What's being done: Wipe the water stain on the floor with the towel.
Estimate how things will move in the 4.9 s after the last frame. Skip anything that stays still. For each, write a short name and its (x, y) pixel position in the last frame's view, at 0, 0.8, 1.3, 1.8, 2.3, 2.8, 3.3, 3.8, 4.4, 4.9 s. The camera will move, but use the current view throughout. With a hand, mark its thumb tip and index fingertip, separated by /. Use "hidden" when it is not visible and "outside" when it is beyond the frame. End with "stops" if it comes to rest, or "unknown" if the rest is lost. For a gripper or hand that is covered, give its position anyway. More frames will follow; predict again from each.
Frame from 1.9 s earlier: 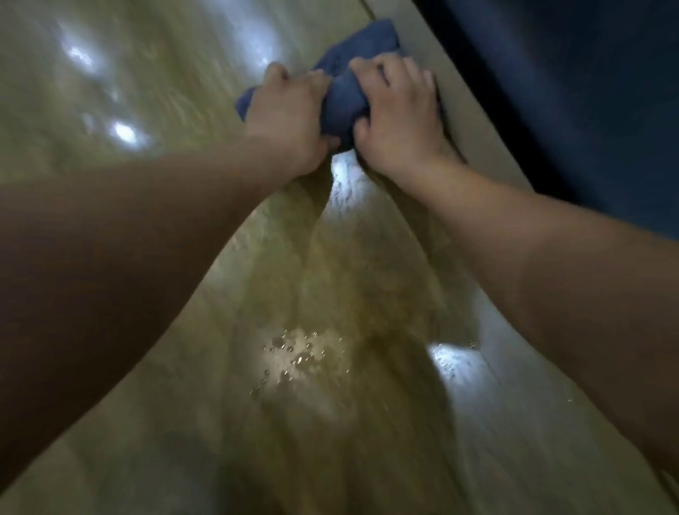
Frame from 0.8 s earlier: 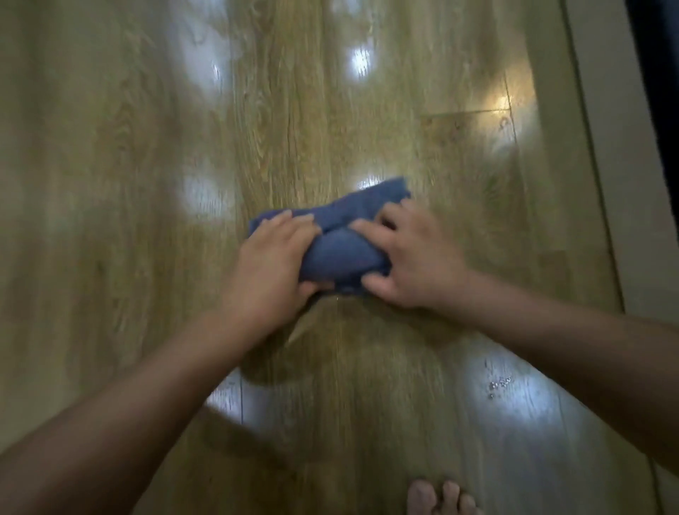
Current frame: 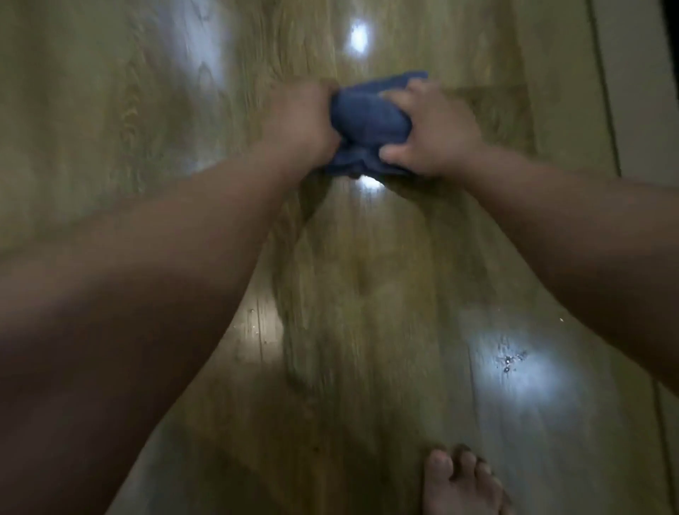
blue towel: (369, 121) (426, 230) (506, 129) (558, 236) (566, 227) (550, 280) (572, 371) (579, 329) (579, 460) outside
left hand: (336, 131)/(335, 113) (391, 266)/(407, 218) (481, 151)/(482, 126) (526, 264)/(543, 216) (520, 243)/(551, 199) (507, 304)/(534, 258) (535, 383)/(557, 349) (542, 331)/(552, 320) (566, 485)/(568, 458) outside
right hand: (380, 147)/(379, 88) (446, 264)/(437, 222) (532, 152)/(516, 121) (587, 270)/(567, 226) (598, 259)/(583, 214) (579, 298)/(558, 255) (586, 411)/(578, 359) (603, 341)/(578, 288) (586, 458)/(584, 427) outside

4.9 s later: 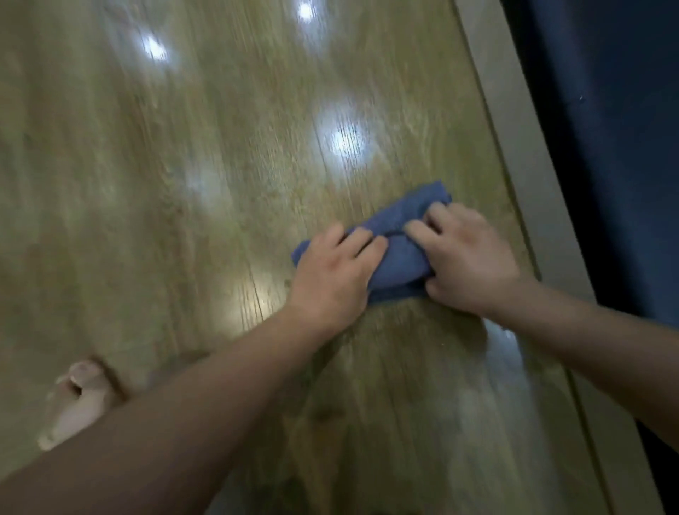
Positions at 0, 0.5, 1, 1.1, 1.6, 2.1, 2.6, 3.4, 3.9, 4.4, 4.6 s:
blue towel: (395, 251) (435, 243) (424, 130) (420, 151) (277, 176) (243, 272) (227, 301) (242, 237) (325, 279) (402, 312) (429, 208)
left hand: (363, 276)/(367, 247) (411, 297)/(407, 241) (409, 159)/(412, 114) (403, 184)/(408, 142) (256, 206)/(257, 163) (206, 270)/(213, 241) (208, 337)/(212, 305) (220, 266)/(223, 217) (300, 302)/(297, 260) (370, 347)/(380, 302) (410, 247)/(410, 190)
right hand: (437, 279)/(423, 243) (461, 262)/(446, 220) (450, 132)/(433, 96) (448, 162)/(430, 123) (309, 180)/(277, 146) (267, 269)/(250, 249) (246, 329)/(229, 298) (258, 243)/(244, 201) (348, 289)/(336, 250) (426, 321)/(412, 289) (454, 213)/(447, 185)

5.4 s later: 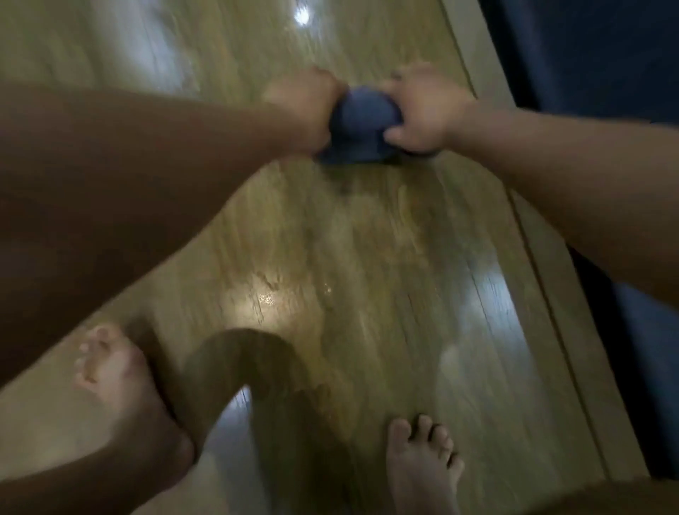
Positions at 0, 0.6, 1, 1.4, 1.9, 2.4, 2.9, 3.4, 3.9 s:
blue towel: (363, 123) (282, 239) (267, 262) (382, 356) (353, 232) (414, 298) (477, 241) (352, 263) (212, 298)
left hand: (318, 136)/(327, 108) (254, 267)/(252, 234) (252, 294)/(244, 258) (358, 407)/(358, 357) (320, 262)/(324, 229) (385, 276)/(417, 255) (198, 296)/(193, 211) (211, 338)/(188, 245) (222, 342)/(208, 257)
right hand: (384, 127)/(376, 87) (302, 252)/(291, 218) (286, 260)/(263, 233) (402, 385)/(393, 343) (364, 270)/(344, 224) (422, 337)/(445, 304) (474, 263)/(509, 218) (370, 290)/(375, 239) (223, 331)/(217, 278)

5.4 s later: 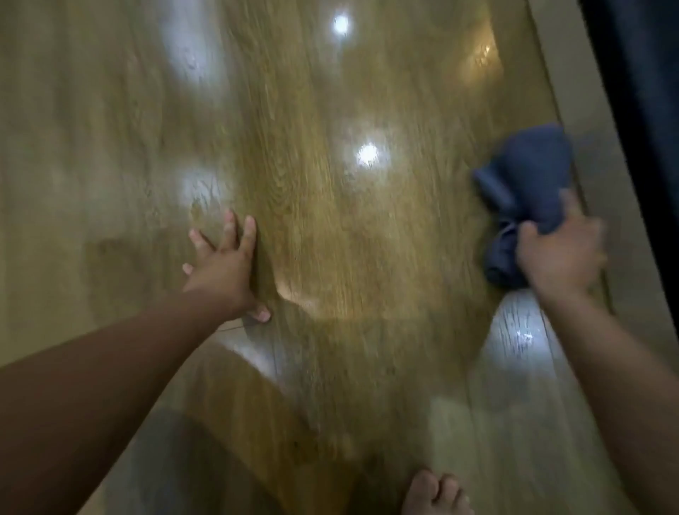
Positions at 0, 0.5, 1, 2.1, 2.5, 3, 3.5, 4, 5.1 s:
blue towel: (527, 198) (344, 193) (232, 146) (320, 0) outside outside outside outside outside
left hand: (267, 318)/(251, 217) (262, 303)/(224, 227) (266, 237)/(240, 176) (233, 163)/(209, 83) (230, 94)/(213, 3) (222, 89)/(209, 5) (228, 85)/(214, 7) (204, 26)/outside (207, 21)/outside
right hand: (528, 220)/(563, 188) (379, 196)/(376, 156) (258, 168)/(237, 114) (315, 31)/outside outside outside outside outside outside

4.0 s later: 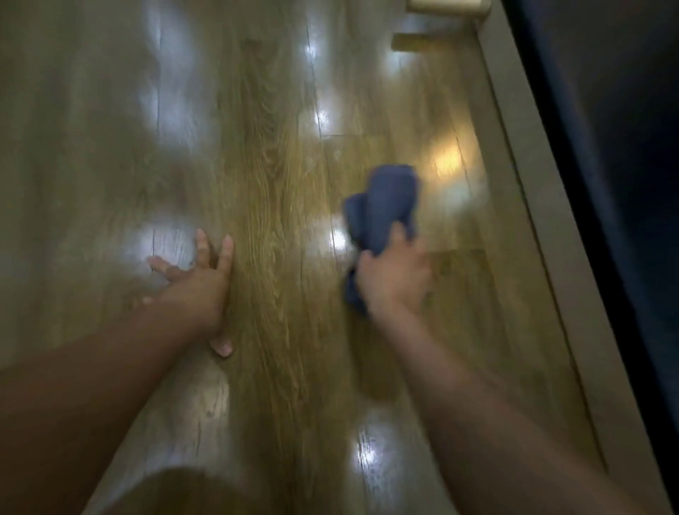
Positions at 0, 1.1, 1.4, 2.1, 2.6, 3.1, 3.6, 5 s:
blue towel: (380, 223) (481, 194) (292, 194) (251, 142) (308, 93) (437, 78) (407, 60) (460, 102)
left hand: (227, 355)/(227, 233) (230, 343)/(226, 230) (269, 240)/(239, 205) (278, 216)/(266, 194) (277, 218)/(265, 190) stops
right hand: (369, 252)/(397, 227) (475, 214)/(502, 201) (294, 227)/(316, 179) (271, 167)/(249, 118) (314, 120)/(320, 73) (408, 87)/(445, 69) (411, 80)/(433, 47) (458, 122)/(477, 89)

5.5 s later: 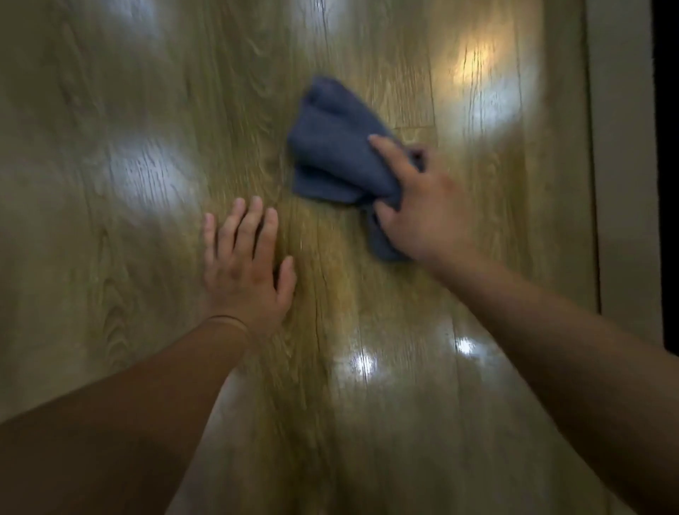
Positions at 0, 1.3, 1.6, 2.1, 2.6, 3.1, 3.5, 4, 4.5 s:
blue towel: (348, 159) (568, 166) (309, 174) (485, 163) (574, 226) (400, 241) (386, 328) (564, 339) (592, 399)
left hand: (286, 254)/(264, 208) (287, 252)/(264, 205) (284, 252)/(260, 214) (287, 249)/(264, 202) (283, 253)/(254, 212) (281, 253)/(260, 213) (264, 325)/(239, 290) (262, 411)/(237, 378) (268, 411)/(239, 383)
right hand: (375, 201)/(378, 133) (546, 191)/(576, 153) (289, 219)/(283, 162) (451, 193)/(483, 155) (554, 246)/(578, 216) (403, 288)/(410, 236) (354, 359)/(376, 313) (524, 356)/(566, 328) (566, 425)/(596, 382)

